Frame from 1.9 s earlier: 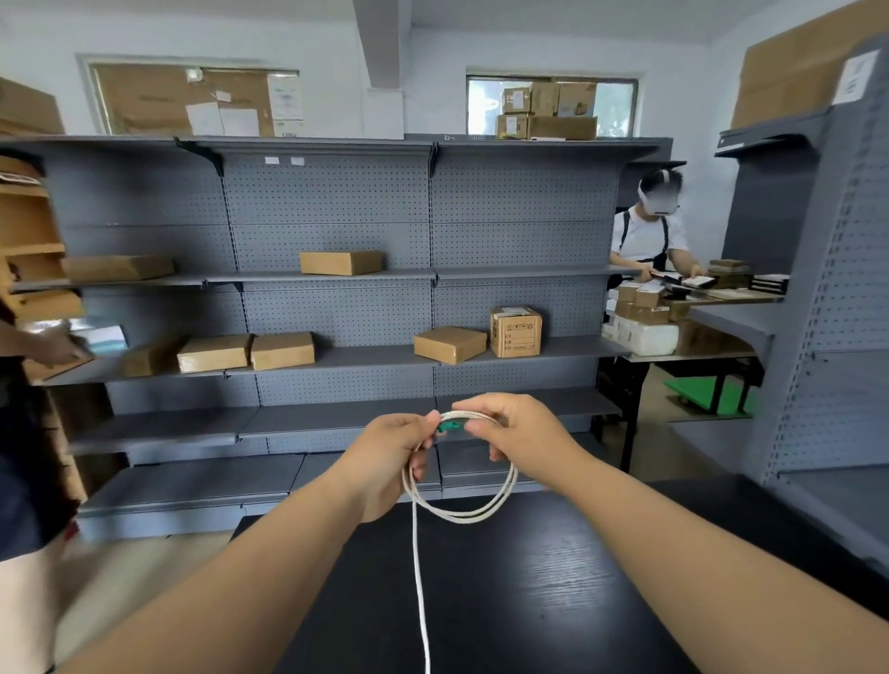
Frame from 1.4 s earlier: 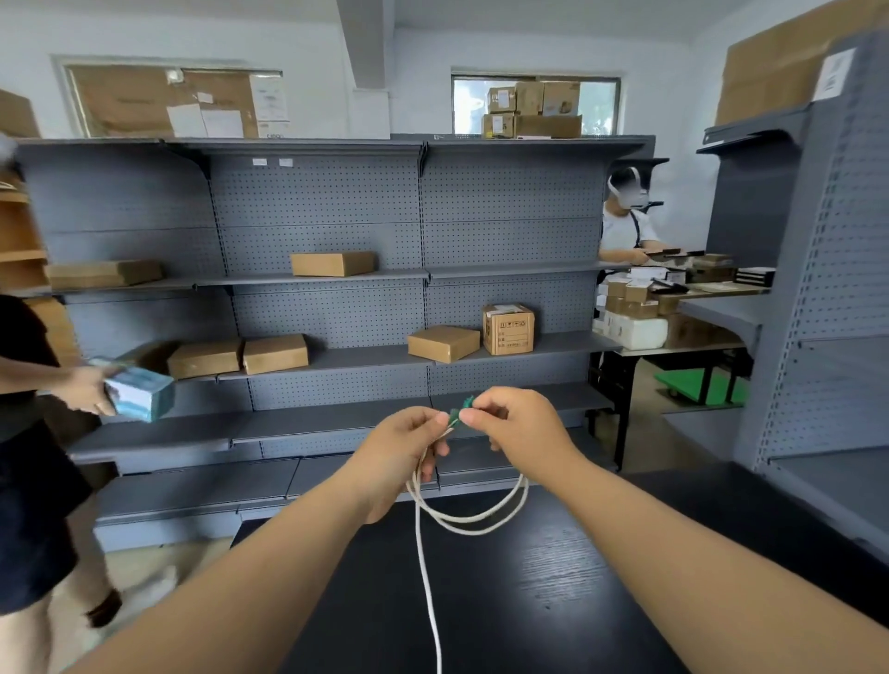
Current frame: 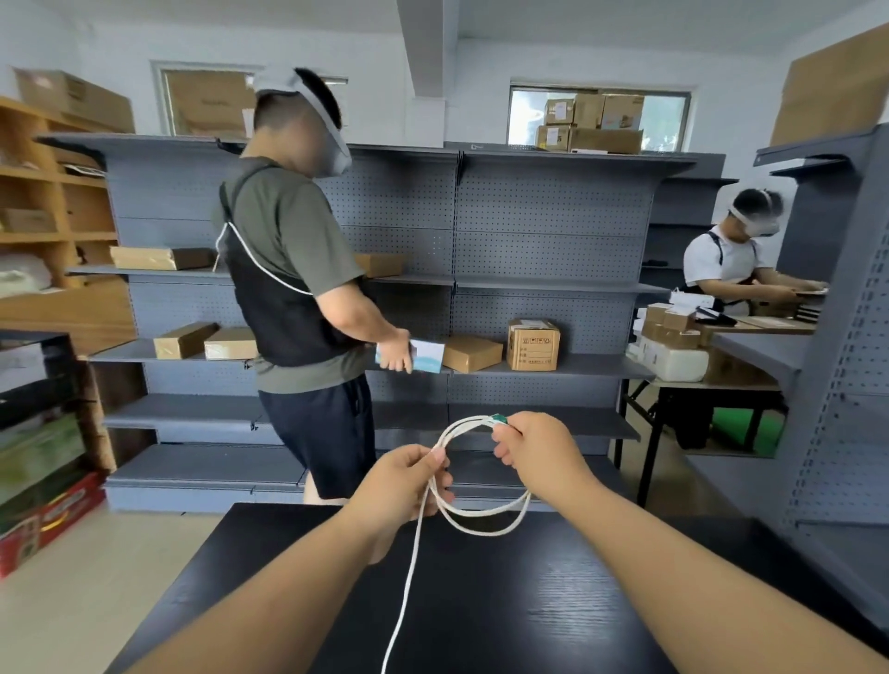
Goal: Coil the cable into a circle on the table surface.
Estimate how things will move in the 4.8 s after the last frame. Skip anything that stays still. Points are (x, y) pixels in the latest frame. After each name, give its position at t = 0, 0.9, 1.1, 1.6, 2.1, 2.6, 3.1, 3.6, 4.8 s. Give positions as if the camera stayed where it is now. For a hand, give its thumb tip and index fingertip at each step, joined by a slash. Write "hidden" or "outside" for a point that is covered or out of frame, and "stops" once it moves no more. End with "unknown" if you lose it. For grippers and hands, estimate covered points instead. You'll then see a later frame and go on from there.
white cable with green tie: (472, 484) (402, 469) (405, 460) (439, 436) (476, 463) (510, 469) (508, 478) (470, 437) (458, 443)
left hand: (442, 447)/(452, 465) (422, 406)/(425, 409) (413, 404)/(416, 414) (416, 394)/(420, 410) (484, 395)/(485, 408) (499, 405)/(510, 436) (484, 412)/(490, 435) (443, 404)/(454, 410) (406, 406)/(451, 429)
right hand: (497, 423)/(491, 444) (429, 433)/(428, 441) (433, 413)/(431, 425) (481, 407)/(471, 413) (497, 422)/(504, 429) (541, 413)/(546, 433) (545, 425)/(538, 427) (512, 378)/(507, 406) (495, 386)/(492, 403)

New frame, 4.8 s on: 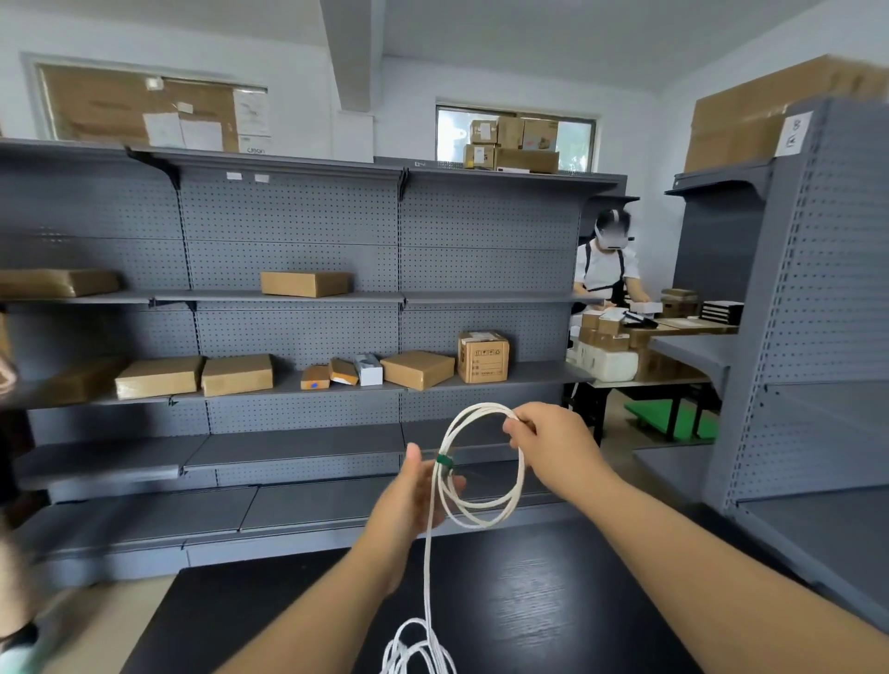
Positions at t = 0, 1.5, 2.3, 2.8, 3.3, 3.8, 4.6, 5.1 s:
white cable with green tie: (475, 475) (505, 494) (454, 482) (425, 496) (433, 466) (469, 471) (474, 503) (464, 493)
left hand: (416, 442)/(462, 461) (501, 431)/(483, 453) (426, 417)/(427, 447) (428, 421)/(428, 440) (396, 412)/(429, 443) (434, 406)/(448, 437) (473, 428)/(471, 447) (437, 429)/(447, 456)
right hand: (509, 412)/(506, 430) (516, 423)/(508, 431) (491, 434)/(479, 442) (446, 435)/(446, 447) (469, 404)/(461, 419) (504, 420)/(496, 439) (492, 442)/(496, 445) (490, 424)/(492, 443)

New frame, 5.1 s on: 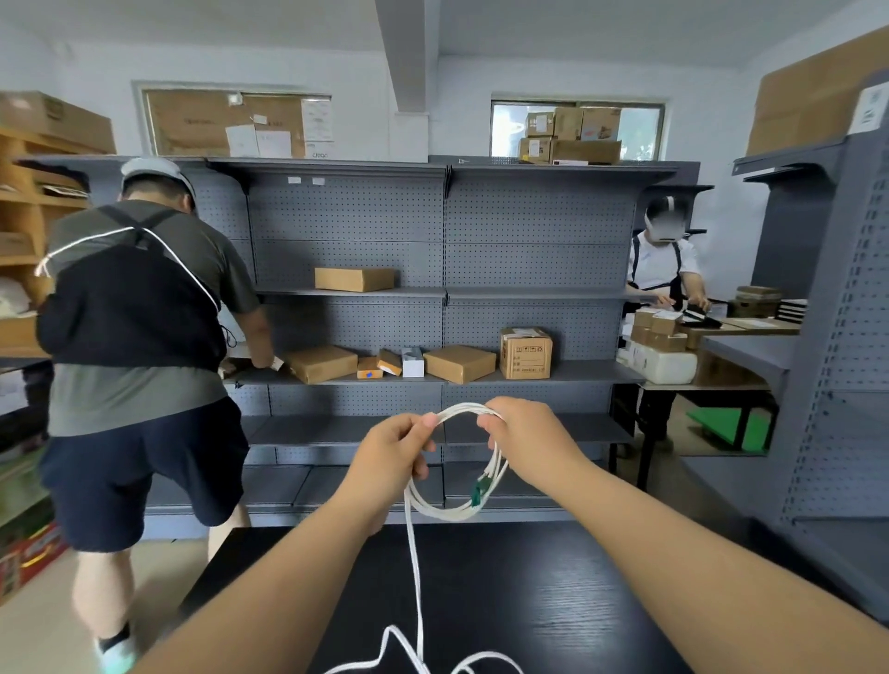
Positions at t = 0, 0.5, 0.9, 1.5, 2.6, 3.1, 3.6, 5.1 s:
white cable with green tie: (453, 472) (452, 453) (437, 446) (445, 435) (479, 459) (468, 462) (454, 450) (461, 466)
left hand: (431, 411)/(440, 437) (427, 410)/(436, 426) (408, 390)/(413, 415) (412, 399)/(424, 422) (473, 399)/(470, 413) (452, 394)/(457, 421) (407, 414)/(448, 431) (454, 407)/(449, 431)
right hand: (482, 410)/(485, 428) (496, 403)/(491, 420) (463, 411)/(464, 419) (483, 393)/(474, 406) (497, 419)/(493, 417) (493, 415)/(489, 416) (489, 422)/(484, 420) (491, 418)/(480, 421)

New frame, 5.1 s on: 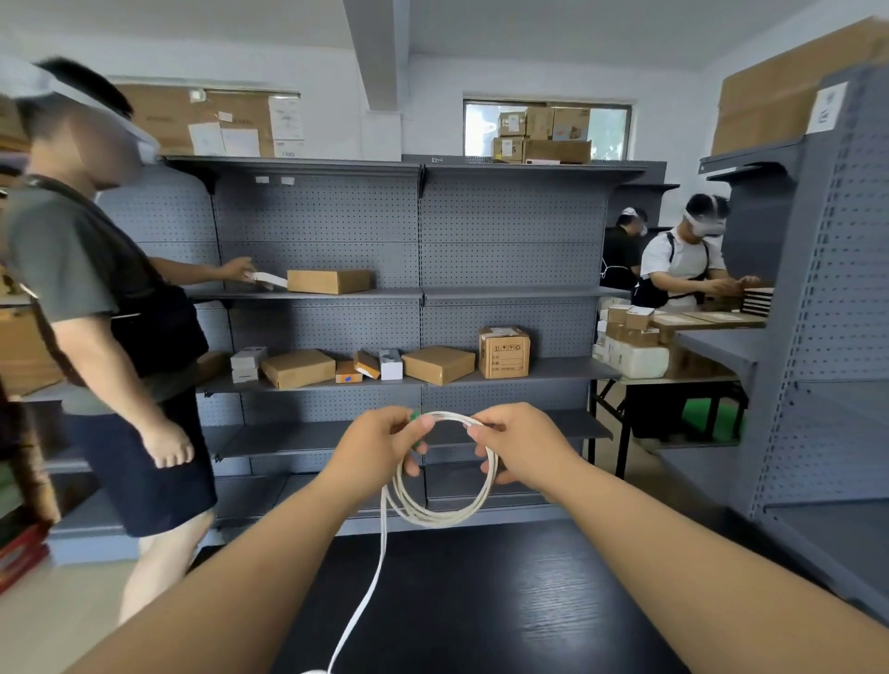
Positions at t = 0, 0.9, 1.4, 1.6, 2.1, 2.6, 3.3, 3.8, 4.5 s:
white cable with green tie: (440, 475) (446, 501) (425, 495) (407, 497) (409, 486) (450, 507) (473, 498) (434, 500) (412, 480)
left hand: (431, 414)/(427, 439) (430, 413)/(449, 461) (406, 417)/(423, 466) (396, 416)/(403, 456) (403, 411)/(397, 454) (440, 413)/(445, 454) (463, 421)/(461, 457) (440, 416)/(435, 453) (412, 410)/(410, 422)
right hand: (470, 425)/(459, 428) (469, 445)/(462, 431) (452, 437)/(453, 455) (428, 452)/(437, 459) (440, 435)/(455, 461) (445, 430)/(441, 419) (490, 422)/(487, 413) (453, 435)/(453, 439) (421, 424)/(432, 419)

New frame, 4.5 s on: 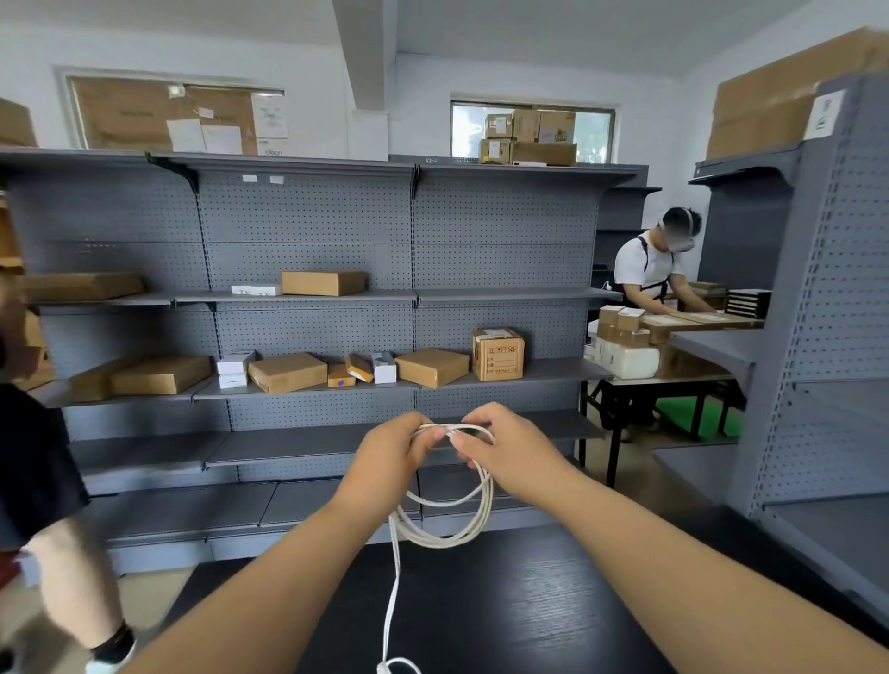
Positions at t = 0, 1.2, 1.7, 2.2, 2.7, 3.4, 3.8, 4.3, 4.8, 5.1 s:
white cable with green tie: (440, 493) (496, 513) (482, 480) (445, 471) (473, 461) (529, 482) (520, 485) (474, 455) (432, 459) (431, 475)
left hand: (438, 420)/(434, 432) (513, 446)/(504, 440) (443, 408)/(471, 457) (462, 397)/(450, 429) (462, 393)/(469, 434) (528, 400)/(515, 436) (497, 413)/(516, 457) (431, 405)/(478, 447) (367, 394)/(404, 436) (393, 391)/(398, 440)
right hand: (449, 435)/(459, 429) (508, 474)/(504, 475) (500, 454)/(498, 452) (461, 427)/(467, 407) (493, 416)/(489, 426) (536, 433)/(530, 422) (537, 429)/(534, 442) (504, 430)/(499, 432) (457, 442)/(448, 448) (446, 463)/(430, 452)

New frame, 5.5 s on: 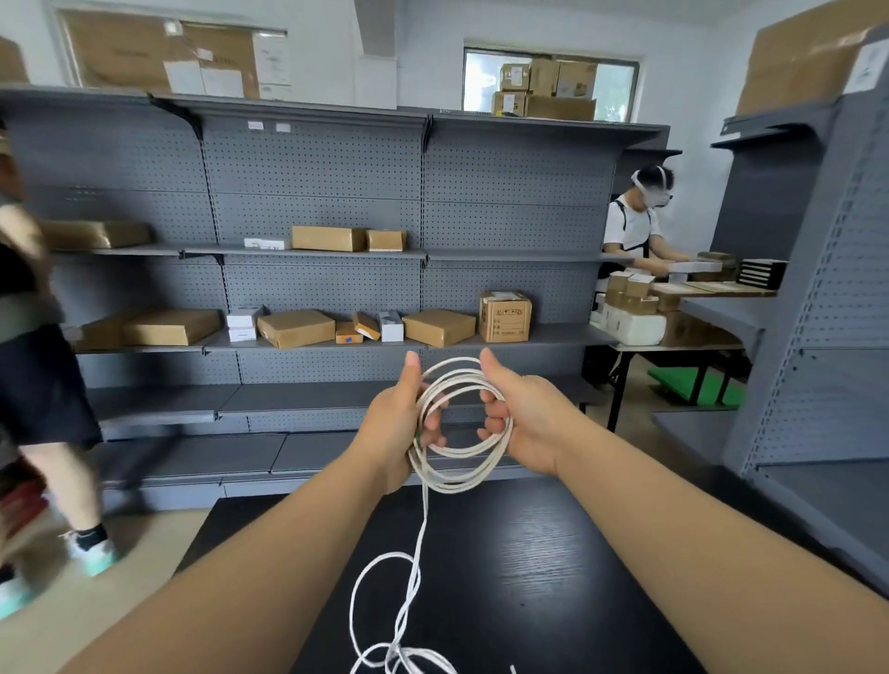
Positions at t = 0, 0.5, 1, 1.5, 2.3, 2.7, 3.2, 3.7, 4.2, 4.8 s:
white cable with green tie: (458, 434) (513, 413) (543, 428) (513, 449) (446, 468) (462, 460) (505, 483) (511, 466) (486, 465) (452, 433)
left hand: (416, 349)/(441, 406) (470, 371)/(502, 392) (511, 349)/(515, 406) (499, 355)/(507, 413) (412, 339)/(432, 404) (425, 355)/(463, 415) (476, 392)/(494, 439) (485, 397)/(498, 440) (481, 383)/(476, 426) (417, 365)/(441, 408)
right hand: (476, 351)/(482, 392) (551, 351)/(537, 387) (537, 390)/(547, 346) (530, 392)/(524, 386) (471, 409)/(438, 356) (489, 405)/(475, 381) (498, 412)/(492, 403) (550, 399)/(547, 401) (488, 421)/(491, 423) (474, 386)/(472, 395)

